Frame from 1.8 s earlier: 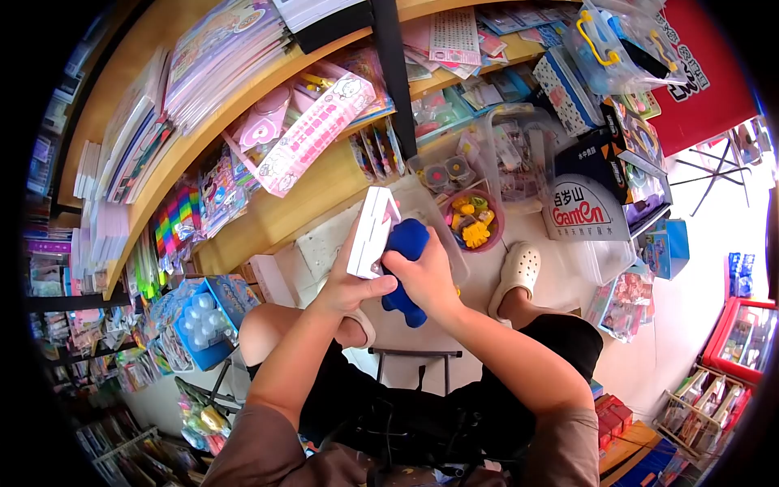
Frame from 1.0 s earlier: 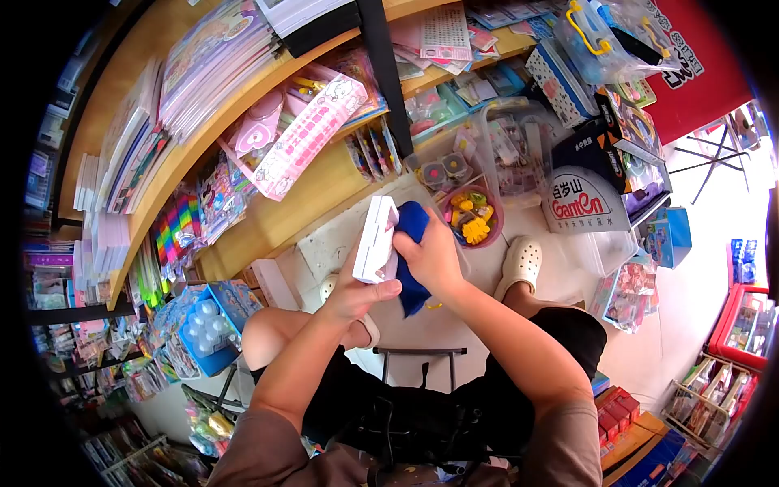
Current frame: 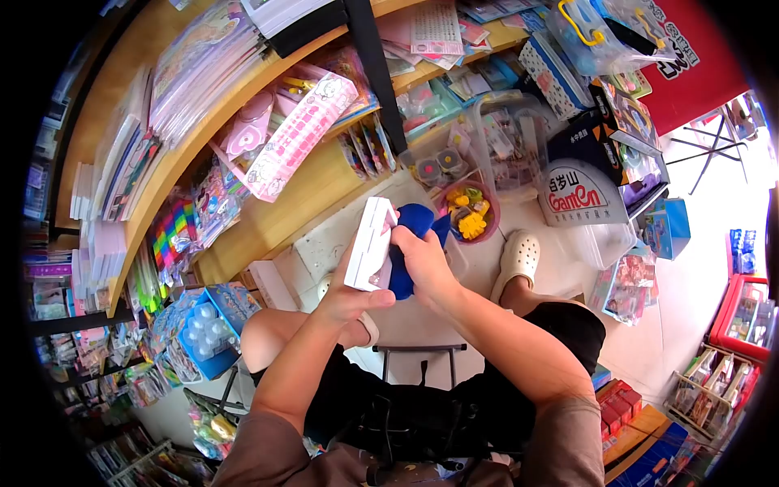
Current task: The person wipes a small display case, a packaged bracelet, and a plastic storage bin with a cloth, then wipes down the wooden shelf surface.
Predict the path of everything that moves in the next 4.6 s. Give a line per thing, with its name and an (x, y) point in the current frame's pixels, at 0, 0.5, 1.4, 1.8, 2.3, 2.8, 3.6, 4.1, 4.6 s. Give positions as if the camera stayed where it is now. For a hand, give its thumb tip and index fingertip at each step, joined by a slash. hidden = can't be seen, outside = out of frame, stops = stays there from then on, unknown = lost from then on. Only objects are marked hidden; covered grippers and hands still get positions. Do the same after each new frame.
white square bracelet display case: (371, 243) (343, 234) (347, 227) (347, 231) (361, 239) stops
blue cloth: (410, 243) (422, 254) (414, 220) (402, 234) (407, 246) (398, 236) (413, 271) hidden hidden
left hand: (395, 301)/(384, 212) (350, 274)/(353, 196) (362, 273)/(358, 199) (349, 249)/(366, 200) (368, 271)/(378, 218) (364, 270)/(372, 216) (375, 284)/(381, 226) (372, 277)/(378, 236) (368, 270)/(381, 232)
right hand: (393, 231)/(390, 226) (430, 216)/(420, 222) (401, 237)/(402, 225) (403, 232)/(404, 218) (400, 238)/(413, 231) (398, 240)/(405, 227) (405, 247)/(404, 241) (402, 247)/(411, 240) (401, 242)/(411, 238)

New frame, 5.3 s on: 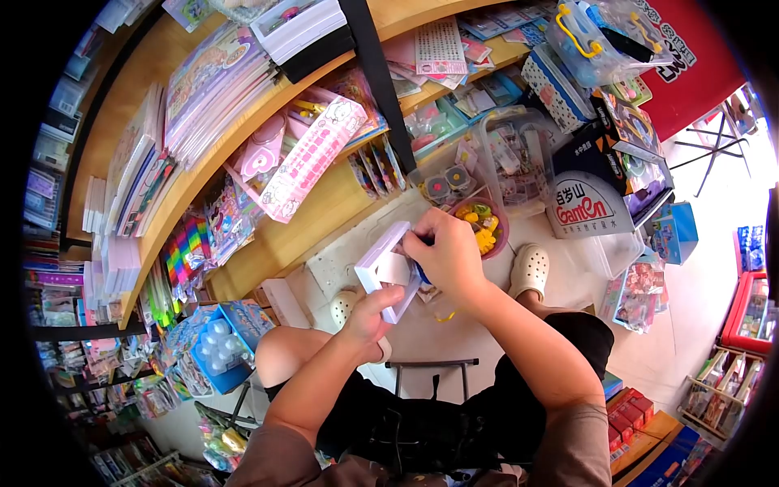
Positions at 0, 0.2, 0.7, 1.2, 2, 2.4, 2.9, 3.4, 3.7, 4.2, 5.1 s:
white square bracelet display case: (388, 268) (390, 268) (398, 273) (379, 263) (373, 267) (381, 273) (356, 261) (344, 247) (353, 245) (372, 258) (379, 263)
blue cloth: (424, 247) (426, 275) (435, 250) (422, 281) (410, 286) (406, 274) (428, 272) (437, 270) (440, 242) (406, 247) (408, 239)
left hand: (396, 291)/(402, 260) (397, 291)/(401, 248) (400, 294)/(412, 265) (393, 301)/(395, 247) (393, 317)/(391, 241) (405, 321)/(397, 246) (372, 298)/(366, 219) (335, 265)/(355, 210) (342, 250)/(362, 213) (381, 267)/(382, 241) (380, 264)/(391, 240)
right hand: (411, 237)/(425, 237) (413, 248)/(427, 251) (421, 239)/(433, 238) (408, 266)/(420, 265) (395, 263)/(400, 263) (395, 262)/(398, 259) (436, 253)/(429, 251) (445, 232)/(438, 225) (434, 231)/(436, 221) (406, 268)/(422, 241) (406, 264)/(422, 241)

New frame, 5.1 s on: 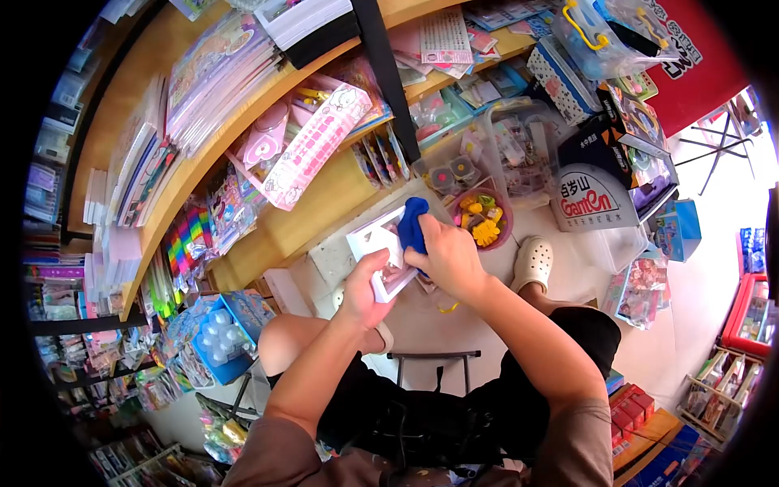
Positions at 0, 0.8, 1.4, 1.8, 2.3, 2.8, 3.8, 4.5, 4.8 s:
white square bracelet display case: (383, 251) (375, 246) (385, 253) (355, 237) (349, 237) (362, 233) (377, 232) (391, 255) (397, 261)
blue cloth: (413, 226) (410, 238) (413, 305) (418, 312) (429, 274) (406, 260) (433, 234) (456, 220) (446, 225)
left hand: (384, 251)/(396, 227) (389, 264)/(387, 230) (409, 296)/(403, 227) (373, 268)/(369, 202) (363, 270)/(359, 197) (364, 251)/(378, 201) (387, 250)/(388, 208) (342, 224)/(403, 216) (356, 222)/(423, 231)
right hand: (411, 252)/(427, 230) (403, 256)/(423, 234) (399, 263)/(380, 271) (409, 332)/(415, 309) (418, 271)/(430, 255) (399, 251)/(404, 239) (412, 240)/(417, 220) (448, 193)/(459, 185) (441, 228)/(428, 214)

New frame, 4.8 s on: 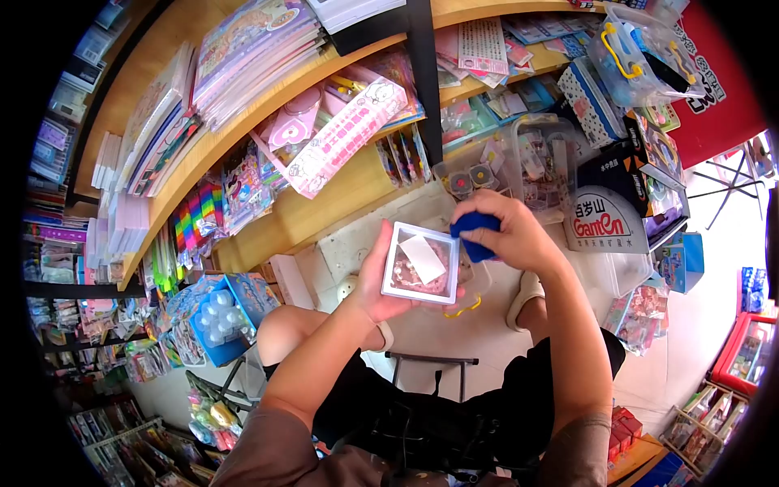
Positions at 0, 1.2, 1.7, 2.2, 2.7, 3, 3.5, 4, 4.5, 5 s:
white square bracelet display case: (421, 263) (432, 274) (426, 265) (415, 254) (431, 271) (430, 268) (413, 256) (420, 266) (419, 261) (409, 252)
blue cloth: (475, 233) (445, 251) (471, 251) (474, 237) (429, 241) (429, 239) (472, 245) (447, 241) (455, 252) (434, 229)
left hand: (385, 219)/(450, 236) (410, 234)/(456, 255) (397, 230)/(444, 234) (370, 216)/(442, 230) (389, 226)/(447, 239) (396, 229)/(446, 243) (373, 218)/(438, 232) (388, 229)/(431, 224) (399, 239)/(420, 213) (364, 215)/(412, 206)
right hand: (469, 235)/(459, 220) (442, 254)/(450, 239) (471, 230)/(487, 218) (471, 212)/(476, 206) (433, 245)/(426, 228) (423, 246)/(435, 228) (469, 217)/(473, 208) (436, 240)/(446, 224) (454, 228)/(454, 229) (433, 228)/(441, 199)

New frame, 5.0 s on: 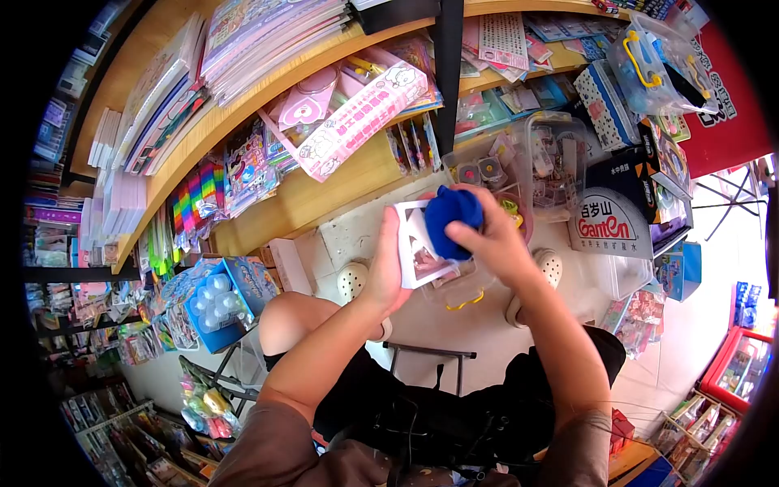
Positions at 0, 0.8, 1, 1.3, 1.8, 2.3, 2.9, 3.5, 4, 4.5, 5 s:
white square bracelet display case: (426, 243) (425, 243) (433, 249) (430, 253) (435, 250) (436, 249) (458, 250) (443, 251) (434, 239) (399, 220) (434, 236)
blue cloth: (453, 222) (495, 210) (460, 211) (463, 243) (458, 236) (445, 279) (456, 290) (476, 248) (440, 296) (471, 253) (443, 239)
left hand: (382, 203)/(431, 196) (390, 210)/(435, 193) (401, 213)/(437, 199) (409, 230)/(438, 210) (428, 250)/(442, 203) (427, 270)/(427, 200) (452, 303)/(441, 196) (441, 271)/(454, 204) (408, 235)/(429, 183) (354, 191)/(397, 158) (411, 206)/(442, 185)
right hand: (453, 221)/(460, 191) (490, 201)/(508, 184) (451, 227)/(472, 210) (458, 235)/(477, 230) (446, 232)/(460, 222) (440, 252)/(420, 254) (447, 274)/(434, 269) (451, 250)/(454, 228) (422, 292)/(410, 286) (474, 272)/(479, 256) (449, 247)/(447, 223)

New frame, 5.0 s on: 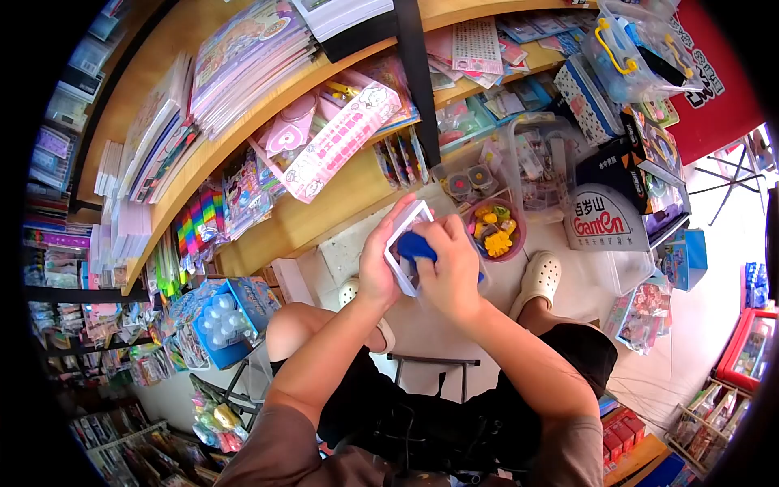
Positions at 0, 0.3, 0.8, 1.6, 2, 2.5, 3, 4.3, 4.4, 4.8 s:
white square bracelet display case: (409, 246) (401, 248) (380, 239) (375, 243) (379, 243) (380, 249) (389, 259) (401, 239) (410, 241) (412, 249)
blue cloth: (417, 248) (424, 246) (474, 289) (450, 301) (442, 237) (418, 245) (413, 238) (410, 302) (406, 298) (371, 317)
left hand: (384, 219)/(415, 197) (385, 230)/(401, 196) (338, 207)/(379, 184) (338, 208)/(385, 190) (345, 208)/(387, 193) (354, 218)/(385, 201) (372, 220)/(397, 211) (351, 217)/(395, 184) (356, 224)/(403, 193) (358, 206)/(420, 197)
right hand: (425, 256)/(419, 233) (427, 246)/(434, 229) (457, 267)/(459, 252) (429, 287)/(435, 276) (450, 243)/(451, 232) (438, 255)/(425, 237) (433, 263)/(410, 235) (407, 290)/(395, 285) (403, 287)/(390, 281) (375, 345)/(351, 334)

